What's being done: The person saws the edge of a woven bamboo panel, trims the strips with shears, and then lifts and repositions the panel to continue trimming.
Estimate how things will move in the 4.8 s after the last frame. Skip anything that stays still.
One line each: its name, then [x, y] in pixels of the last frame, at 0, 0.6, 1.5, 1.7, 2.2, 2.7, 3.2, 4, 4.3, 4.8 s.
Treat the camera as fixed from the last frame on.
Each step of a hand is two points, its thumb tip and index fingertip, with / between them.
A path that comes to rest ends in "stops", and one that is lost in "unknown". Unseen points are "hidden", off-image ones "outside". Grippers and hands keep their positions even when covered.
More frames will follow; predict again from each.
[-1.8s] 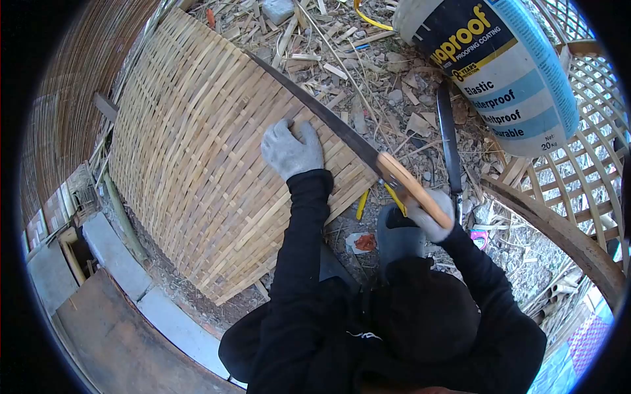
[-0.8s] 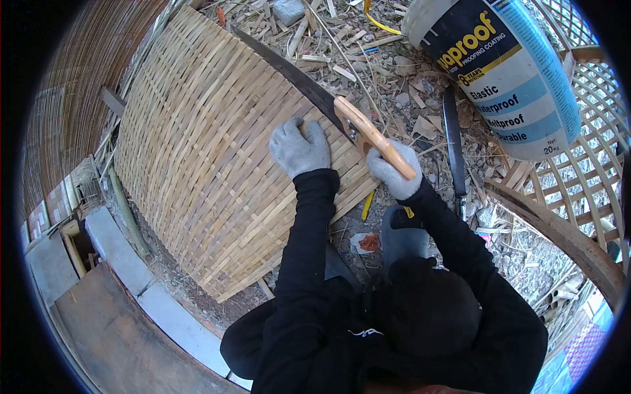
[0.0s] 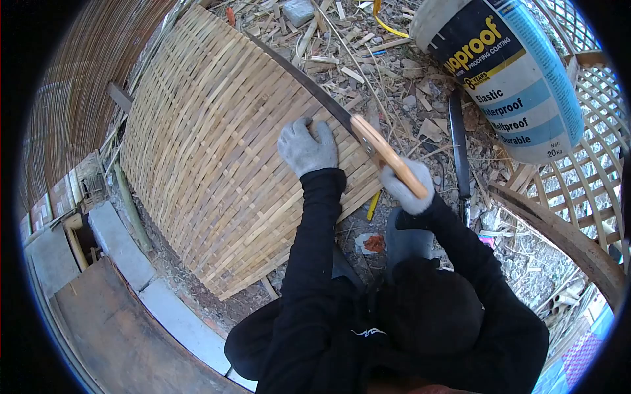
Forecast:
hand saw with wooden handle: [341, 116] [368, 142] [382, 152] [369, 135] [391, 157] [347, 109] [357, 126] [390, 155] [391, 157] [350, 112]
right hand: [386, 181]/[388, 178] [414, 215]/[416, 209] [432, 221]/[434, 219] [417, 198]/[418, 196] [442, 220]/[443, 221] [393, 161]/[393, 164] [405, 184]/[404, 181] [441, 219]/[442, 218] [440, 226]/[442, 223] [397, 170]/[396, 170]

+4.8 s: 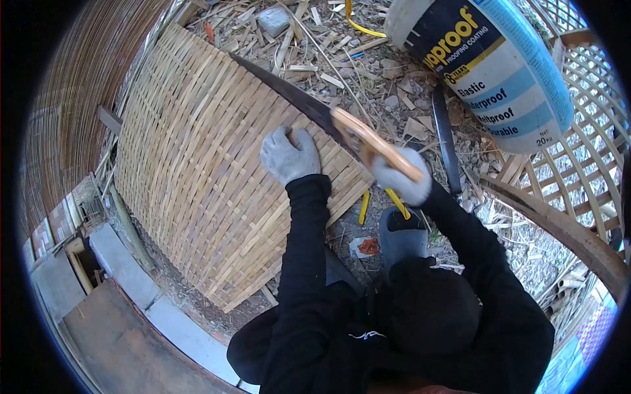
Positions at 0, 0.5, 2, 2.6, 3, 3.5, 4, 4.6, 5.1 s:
hand saw with wooden handle: [327, 120] [329, 121] [373, 84] stops
right hand: [379, 175]/[379, 174] [377, 168]/[376, 169] [405, 151]/[406, 128] [333, 109]/[332, 99] [300, 136]/[297, 128] [321, 105]/[324, 94] [340, 115]/[344, 113] [321, 105]/[324, 98] [302, 123]/[293, 119]

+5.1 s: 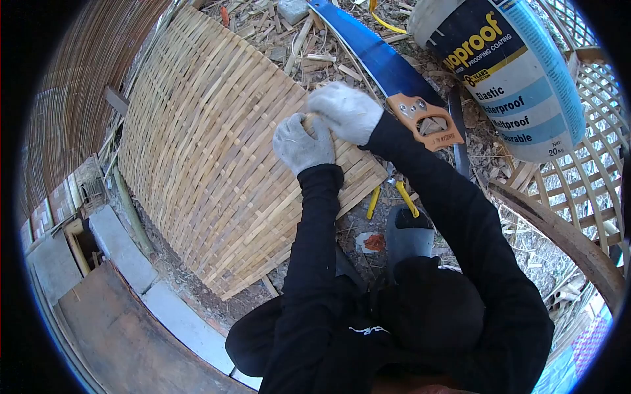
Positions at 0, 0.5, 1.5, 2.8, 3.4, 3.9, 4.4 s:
yellow-handled shears: [390, 188] [390, 188] [429, 164] [359, 130] [358, 128] [362, 128] [450, 183]
left hand: [317, 121]/[304, 118] [303, 125]/[297, 118] [310, 108]/[306, 104] [318, 101]/[313, 99] [318, 100]/[313, 100] [317, 98]/[311, 98] [329, 86]/[301, 59]
right hand: [320, 112]/[311, 107] [385, 189]/[386, 173] [408, 169]/[404, 136] [350, 138]/[353, 133] [353, 138]/[352, 135] [351, 134]/[353, 131] [428, 156]/[411, 151]

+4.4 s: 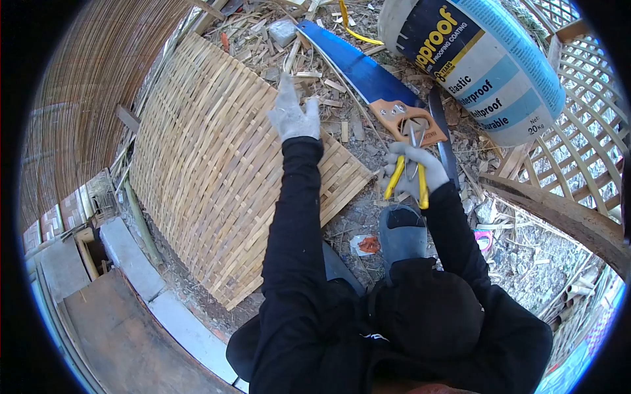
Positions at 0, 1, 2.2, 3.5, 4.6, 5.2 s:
yellow-handled shears: [410, 163] [415, 226] [403, 227] [242, 177] [202, 148] [200, 151]
left hand: [312, 98]/[285, 76] [312, 83]/[315, 98] [283, 263]/[287, 268] [220, 223]/[211, 225] [225, 217]/[214, 219] [225, 217]/[214, 219]
right hand: [405, 151]/[390, 149] [411, 227]/[395, 220] [405, 216]/[388, 219] [255, 173]/[235, 168] [208, 145]/[202, 137] [205, 148]/[198, 140]

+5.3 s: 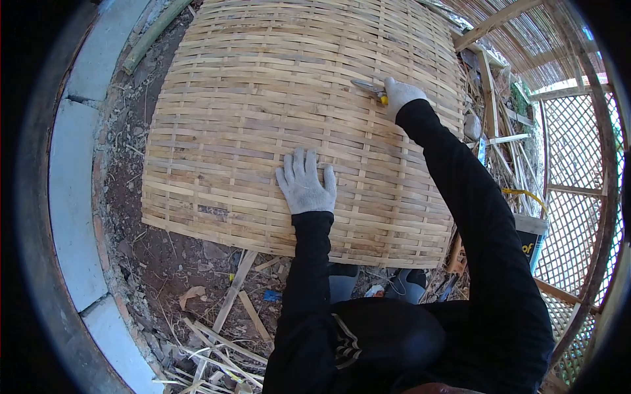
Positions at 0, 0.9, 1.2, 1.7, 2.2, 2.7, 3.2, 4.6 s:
yellow-handled shears: [380, 95] [353, 148] [355, 142] [357, 134] [363, 176] [377, 212] [424, 249] [430, 256]
left hand: [328, 168]/[310, 150] [328, 168]/[310, 151] [329, 168]/[310, 151] [328, 168]/[310, 152] [326, 169]/[312, 157] [235, 154]/[225, 147] [191, 138]/[190, 135] [149, 166]/[144, 155]
right hand: [387, 100]/[390, 88] [356, 158]/[361, 147] [355, 157]/[362, 149] [350, 151]/[357, 150] [349, 185]/[344, 179] [367, 229]/[371, 212] [414, 263]/[420, 246] [420, 266]/[424, 255]

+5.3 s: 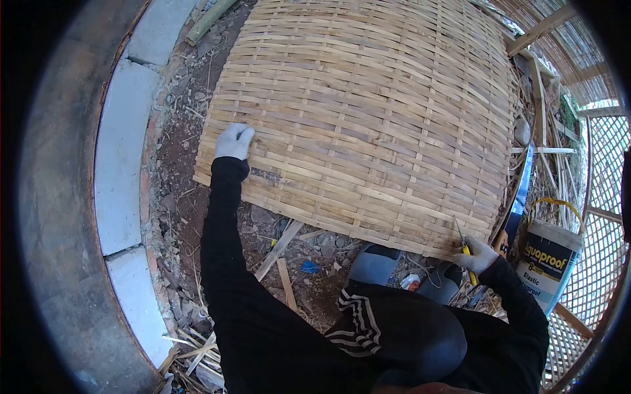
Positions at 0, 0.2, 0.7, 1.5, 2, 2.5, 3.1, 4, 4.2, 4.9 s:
yellow-handled shears: [465, 249] [465, 247] [462, 244] [336, 150] [291, 134] [287, 132] [286, 128] [267, 138] [266, 138] [290, 123]
left hand: [251, 131]/[248, 131] [260, 137]/[255, 136] [234, 122]/[233, 121] [232, 149]/[218, 149] [225, 150]/[215, 150] stops
right hand: [455, 257]/[461, 248] [453, 257]/[460, 248] [455, 253]/[462, 237] [348, 155]/[348, 143] [303, 138]/[305, 131] [299, 137]/[301, 128] [295, 135]/[300, 127] [267, 152]/[275, 153] [266, 152]/[276, 153] [286, 142]/[299, 143]

